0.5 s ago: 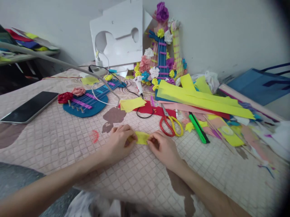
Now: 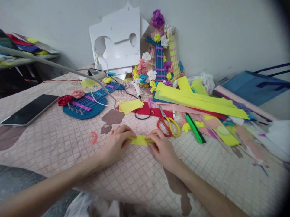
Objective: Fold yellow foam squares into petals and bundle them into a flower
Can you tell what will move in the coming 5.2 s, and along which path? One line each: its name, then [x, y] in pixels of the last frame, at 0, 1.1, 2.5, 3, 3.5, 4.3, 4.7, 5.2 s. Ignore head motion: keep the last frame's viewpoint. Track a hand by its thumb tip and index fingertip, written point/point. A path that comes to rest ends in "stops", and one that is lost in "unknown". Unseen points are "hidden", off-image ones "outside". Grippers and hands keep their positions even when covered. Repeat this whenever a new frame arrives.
left hand: [129, 138]/[136, 137] [134, 143]/[135, 143] [135, 142]/[135, 143] [132, 135]/[133, 137] [131, 135]/[132, 135] [129, 135]/[130, 135] [143, 136]/[142, 138] [145, 137]/[144, 140]
right hand: [152, 143]/[146, 139] [150, 147]/[147, 145] [151, 143]/[147, 142] [151, 138]/[150, 140] [151, 137]/[151, 138] [153, 137]/[152, 139] [152, 138]/[152, 137] [148, 138]/[148, 141]

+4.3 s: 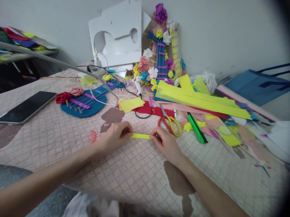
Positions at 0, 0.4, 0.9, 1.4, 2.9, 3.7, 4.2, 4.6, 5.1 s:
pleated yellow strip: [141, 136] [144, 136] [145, 137] [146, 136] [152, 134] [197, 120] hidden hidden hidden
green utility knife: [197, 128] [197, 128] [197, 128] [197, 128] [197, 128] [197, 128] [211, 121] [193, 123] [197, 120]
left hand: [130, 134]/[131, 134] [144, 135]/[143, 137] [146, 137]/[145, 140] [145, 136]/[143, 139] [147, 132]/[145, 134] [195, 122]/[190, 121] unknown
right hand: [154, 136]/[153, 138] [153, 137]/[153, 137] [149, 137]/[149, 141] [150, 138]/[150, 142] [159, 135]/[158, 137] [193, 126]/[196, 125] [209, 121]/[215, 116] [194, 127]/[196, 122] [195, 119]/[194, 118]

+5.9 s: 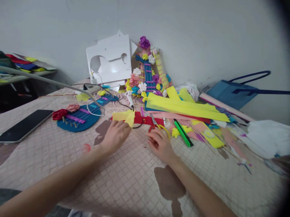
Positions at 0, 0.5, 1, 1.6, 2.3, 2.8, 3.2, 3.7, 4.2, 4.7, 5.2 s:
yellow foam square: [128, 119] [140, 135] [140, 133] [138, 137] [136, 139] [135, 143] [136, 142] stops
left hand: [128, 131]/[128, 133] [131, 148]/[138, 139] [131, 143]/[133, 144] [129, 144]/[132, 144] [129, 146]/[128, 147] [128, 150]/[128, 154] [130, 148]/[130, 151] stops
right hand: [149, 141]/[144, 137] [146, 144]/[145, 145] [143, 146]/[141, 146] [144, 148]/[143, 150] [144, 150]/[143, 152] [141, 153]/[141, 155] [139, 153]/[140, 154] [139, 152]/[139, 153] [138, 151]/[139, 153] [139, 152]/[138, 152] [137, 157]/[137, 153]

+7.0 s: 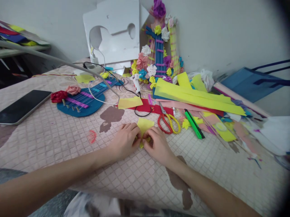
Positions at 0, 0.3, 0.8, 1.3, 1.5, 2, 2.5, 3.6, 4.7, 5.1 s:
left hand: [138, 138]/[139, 139] [138, 138]/[139, 139] [137, 138]/[139, 138] [138, 138]/[139, 139] [138, 139]/[139, 139] [137, 139]/[139, 137] [138, 147]/[141, 137] [136, 138]/[138, 139] [137, 138]/[138, 139] [134, 135]/[137, 133]

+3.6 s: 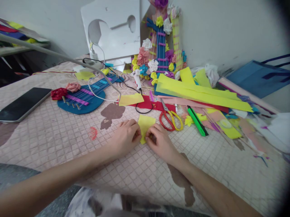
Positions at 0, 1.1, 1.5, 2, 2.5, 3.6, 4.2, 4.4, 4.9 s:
left hand: [137, 135]/[139, 136] [138, 135]/[139, 136] [135, 132]/[138, 131] [138, 145]/[145, 144] [129, 154]/[142, 150] [134, 156]/[143, 148] [136, 156]/[145, 147] [135, 157]/[144, 149] [133, 157]/[143, 146]

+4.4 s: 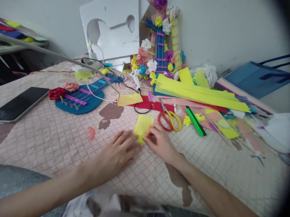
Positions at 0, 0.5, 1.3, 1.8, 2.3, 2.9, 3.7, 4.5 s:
left hand: [133, 157]/[143, 149] [131, 157]/[141, 146] [131, 156]/[142, 145] [131, 157]/[143, 148] [131, 157]/[143, 149] [131, 159]/[141, 140] [130, 155]/[141, 139] [141, 120]/[140, 114]

